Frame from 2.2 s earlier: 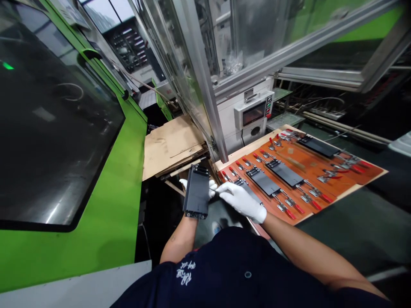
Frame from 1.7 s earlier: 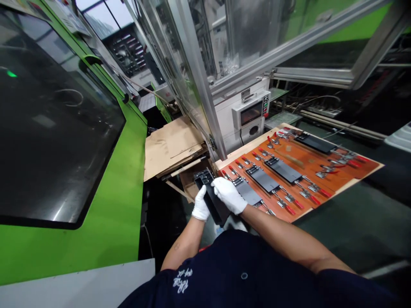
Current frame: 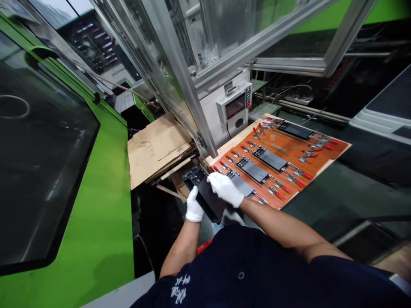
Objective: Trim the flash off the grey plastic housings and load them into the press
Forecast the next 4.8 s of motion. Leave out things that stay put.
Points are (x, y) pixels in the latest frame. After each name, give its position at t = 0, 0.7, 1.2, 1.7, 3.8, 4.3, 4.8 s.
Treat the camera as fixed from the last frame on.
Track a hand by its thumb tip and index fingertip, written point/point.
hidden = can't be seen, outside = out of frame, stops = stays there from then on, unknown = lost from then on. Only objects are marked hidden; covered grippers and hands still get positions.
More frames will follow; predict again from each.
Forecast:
grey plastic housing: (205, 193) (205, 196) (204, 196) (193, 181) (186, 184) (170, 183) (173, 180)
thin metal trimming tool: (205, 174) (205, 175) (207, 172) (207, 187) (191, 194) (209, 191) (207, 197)
left hand: (198, 185)/(203, 183) (199, 186)/(207, 187) (195, 183)/(204, 180) (197, 181)/(181, 171) (171, 180)/(184, 172) (138, 183)/(161, 162) (145, 175)/(165, 155)
right hand: (210, 181)/(211, 187) (206, 180)/(206, 188) (210, 177)/(208, 183) (211, 186)/(213, 195) (198, 197)/(199, 206) (213, 191)/(212, 198) (215, 199)/(208, 198)

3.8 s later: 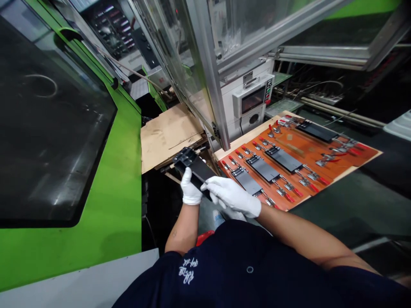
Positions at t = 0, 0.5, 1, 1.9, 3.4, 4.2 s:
grey plastic housing: (196, 171) (182, 168) (184, 165) (188, 161) (188, 158) (183, 160)
thin metal trimming tool: (201, 181) (218, 180) (215, 186) (220, 178) (213, 184) (215, 182)
left hand: (182, 165)/(194, 160) (152, 163)/(174, 146) (159, 156)/(179, 140) (166, 150)/(185, 137) (164, 153)/(183, 138) (158, 155)/(175, 138)
right hand: (207, 183)/(208, 192) (222, 181)/(220, 188) (223, 188)/(216, 187) (227, 175)/(222, 187) (218, 189)/(214, 193) (217, 186)/(213, 195)

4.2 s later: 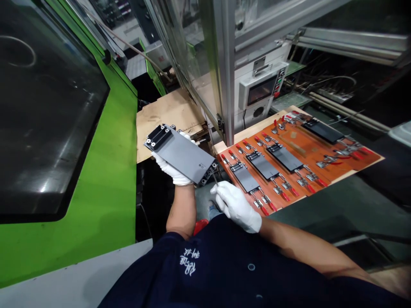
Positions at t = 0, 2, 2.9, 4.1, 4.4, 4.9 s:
grey plastic housing: (181, 155) (192, 161) (194, 165) (200, 163) (202, 162) (205, 157)
left hand: (153, 148)/(173, 129) (175, 151)/(196, 149) (177, 153)/(199, 150) (185, 152)/(207, 149) (188, 152)/(209, 151) (189, 148)/(208, 147)
right hand: (217, 186)/(212, 194) (234, 175)/(223, 178) (224, 183)/(218, 187) (231, 178)/(220, 179) (229, 180)/(215, 181) (228, 175)/(219, 178)

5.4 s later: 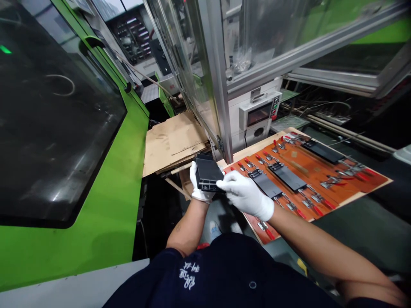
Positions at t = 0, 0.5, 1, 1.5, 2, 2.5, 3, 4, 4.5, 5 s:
grey plastic housing: (208, 171) (208, 173) (201, 168) (182, 160) (181, 161) (178, 162) (176, 164) (169, 168) (150, 161) (161, 156)
thin metal trimming tool: (213, 183) (212, 181) (219, 184) (224, 176) (223, 181) (222, 184) (214, 195) (201, 195) (223, 168) (209, 165)
left hand: (194, 163)/(212, 164) (195, 163)/(211, 164) (183, 160)/(203, 155) (155, 157)/(178, 140) (156, 158)/(176, 141) (154, 161)/(173, 143) (149, 164)/(169, 143) (148, 168)/(164, 153) (135, 158)/(148, 150) (146, 150)/(161, 144)
right hand: (226, 188)/(215, 188) (227, 187)/(215, 186) (234, 188)/(223, 188) (239, 184)/(229, 183) (235, 186)/(229, 190) (235, 191)/(228, 194) (226, 200)/(222, 210) (212, 199)/(211, 206) (219, 162)/(219, 163) unknown

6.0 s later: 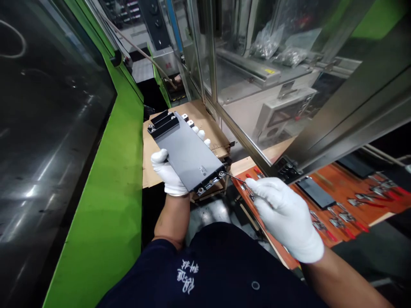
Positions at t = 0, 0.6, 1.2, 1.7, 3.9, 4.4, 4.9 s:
grey plastic housing: (186, 153) (177, 151) (182, 150) (180, 150) hidden (211, 199) (215, 200)
thin metal trimming tool: (239, 181) (229, 179) (222, 189) (217, 190) (227, 166) (227, 180) (222, 178)
left hand: (169, 146)/(186, 123) (157, 147)/(172, 123) (164, 145)/(178, 124) (164, 147)/(174, 122) unknown
right hand: (258, 193)/(242, 184) (248, 196)/(233, 186) (245, 200)/(228, 194) (238, 199)/(222, 197) (238, 172)/(230, 174) (231, 186)/(229, 188) (219, 186)/(218, 190)

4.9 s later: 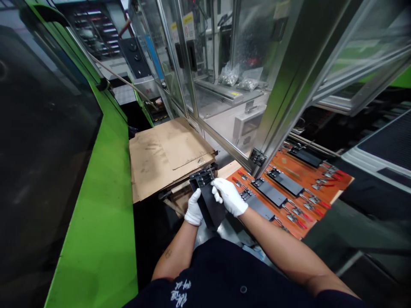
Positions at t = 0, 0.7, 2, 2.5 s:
grey plastic housing: (209, 198) (205, 197) (196, 187) (194, 179)
thin metal trimming tool: (212, 175) (212, 168) (200, 174) (203, 180)
left hand: (201, 188)/(210, 192) (197, 190)/(203, 187) (190, 183)/(200, 189) (197, 181)/(193, 174)
right hand: (211, 182)/(210, 188) (204, 174)/(208, 176) (200, 182)/(199, 188) (205, 185)/(202, 190)

